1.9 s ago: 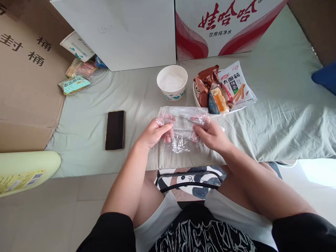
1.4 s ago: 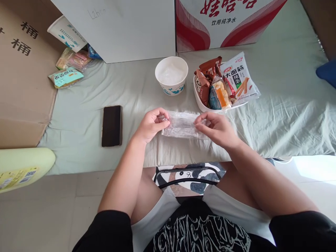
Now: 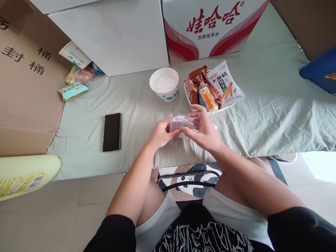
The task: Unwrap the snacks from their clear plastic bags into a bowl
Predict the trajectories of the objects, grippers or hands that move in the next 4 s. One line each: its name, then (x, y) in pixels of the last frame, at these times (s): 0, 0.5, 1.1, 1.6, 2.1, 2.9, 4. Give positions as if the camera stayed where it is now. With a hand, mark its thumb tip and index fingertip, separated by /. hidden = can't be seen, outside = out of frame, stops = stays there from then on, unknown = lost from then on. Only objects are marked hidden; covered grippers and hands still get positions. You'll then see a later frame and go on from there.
clear plastic bag: (183, 124) (156, 102) hidden hidden hidden hidden hidden
white paper cup with teal print: (164, 84) (164, 84) (167, 78) (172, 64) outside (319, 14) (319, 14)
white bowl of snack packets: (211, 90) (211, 90) (216, 88) (209, 87) (288, 77) (298, 77) (271, 14)
left hand: (186, 130)/(180, 125) (153, 105)/(142, 109) (172, 90)/(169, 88) (171, 80)/(170, 81) (271, 27)/(268, 21) (196, 82)/(193, 75) (194, 84)/(195, 77)
right hand: (182, 128)/(187, 112) (195, 115)/(194, 121) (219, 109)/(214, 112) (218, 105)/(213, 106) (281, 100)/(272, 99) (265, 105)/(265, 101) (249, 59)/(253, 54)

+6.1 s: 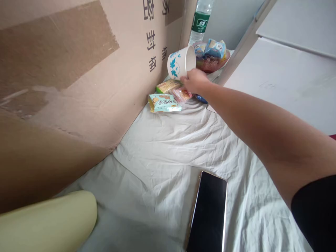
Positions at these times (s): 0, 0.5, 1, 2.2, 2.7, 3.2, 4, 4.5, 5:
white paper cup with teal print: (181, 63) (233, 132) (323, 167) (327, 168) stops
pink translucent plastic bowl: (211, 63) (211, 63) (211, 63) (211, 63) (198, 78) (208, 94) (239, 140) outside outside
right hand: (182, 76)/(185, 79) (260, 157)/(252, 155) outside (268, 183)/(253, 170) (189, 98)/(186, 88) unknown

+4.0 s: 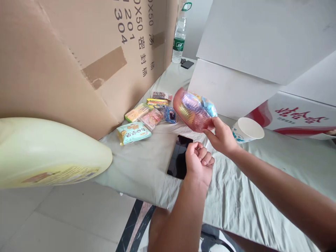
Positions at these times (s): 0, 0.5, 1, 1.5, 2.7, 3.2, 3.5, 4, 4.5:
pink translucent plastic bowl: (193, 112) (241, 99) (280, 129) (317, 157) stops
white utility knife: (266, 185) (266, 185) (266, 185) (266, 185) (284, 191) (284, 190) (284, 189) (284, 188) (288, 193)
yellow and brown snack packet bundle: hidden (228, 136) (228, 136) (244, 148) (281, 182) (290, 182) (278, 173) (266, 166) (263, 169)
clear plastic bag: hidden (229, 137) (229, 137) (247, 156) (284, 185) (293, 187) (285, 176) (271, 170) (267, 172)
left hand: (199, 143)/(199, 149) (193, 141)/(195, 146) (224, 139)/(222, 144) (241, 154)/(238, 141) (273, 183)/(264, 168) (283, 188)/(264, 162) (274, 182)/(264, 164) (269, 179)/(248, 155) (263, 180)/(246, 158)
right hand: (203, 129)/(208, 127) (272, 115)/(277, 120) unknown

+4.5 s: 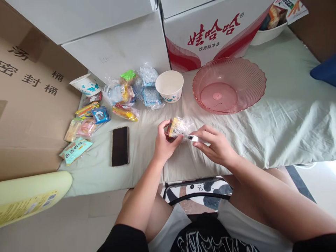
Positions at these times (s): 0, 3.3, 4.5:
white utility knife: (195, 139) (220, 138) (220, 138)
yellow and brown snack packet bundle: (176, 127) (159, 127) (177, 135)
clear plastic bag: (181, 128) (163, 128) (173, 136)
left hand: (183, 136)/(170, 122) (163, 129)/(155, 119) (153, 137)/(158, 130)

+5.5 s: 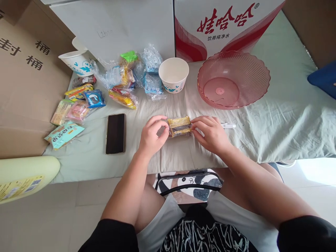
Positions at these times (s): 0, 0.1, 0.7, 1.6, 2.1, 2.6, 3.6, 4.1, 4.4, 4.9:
yellow and brown snack packet bundle: (179, 126) (179, 127) (181, 131) (179, 129) (189, 125) (197, 119) (224, 97) stops
clear plastic bag: (179, 127) (179, 128) (181, 141) (175, 137) (176, 135) (174, 125) (175, 145) (186, 128) (188, 127) (180, 124)
left hand: (165, 127)/(167, 130) (164, 128)/(165, 131) (172, 144)/(172, 147) (168, 125)/(168, 130) (180, 139)/(171, 125) (164, 132)/(160, 122) (164, 147)/(158, 141) (164, 131)/(157, 118) (158, 127)/(147, 112) (159, 120)/(155, 119)
right hand: (193, 128)/(192, 131) (194, 129)/(191, 128) (201, 150)/(194, 150) (190, 138)/(186, 135) (190, 129)/(194, 124) (194, 127)/(200, 113) (199, 135)/(201, 110) (214, 113)/(224, 115) (225, 109)/(233, 115) (217, 113)/(220, 113)

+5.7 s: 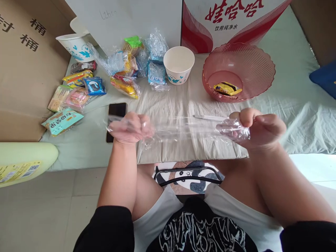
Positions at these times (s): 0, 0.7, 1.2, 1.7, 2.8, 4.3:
clear plastic bag: (184, 129) (201, 131) (182, 141) (185, 119) (189, 117) (190, 122)
left hand: (139, 104)/(139, 123) (150, 111)/(148, 106) (158, 105)/(168, 98) (185, 116)/(181, 114) (180, 117)/(175, 113) (187, 114)/(187, 123)
right hand: (244, 111)/(241, 124) (255, 111)/(242, 102) (187, 148)/(187, 142) (195, 123)/(195, 119) (194, 120)/(200, 120) (193, 122)/(197, 112)

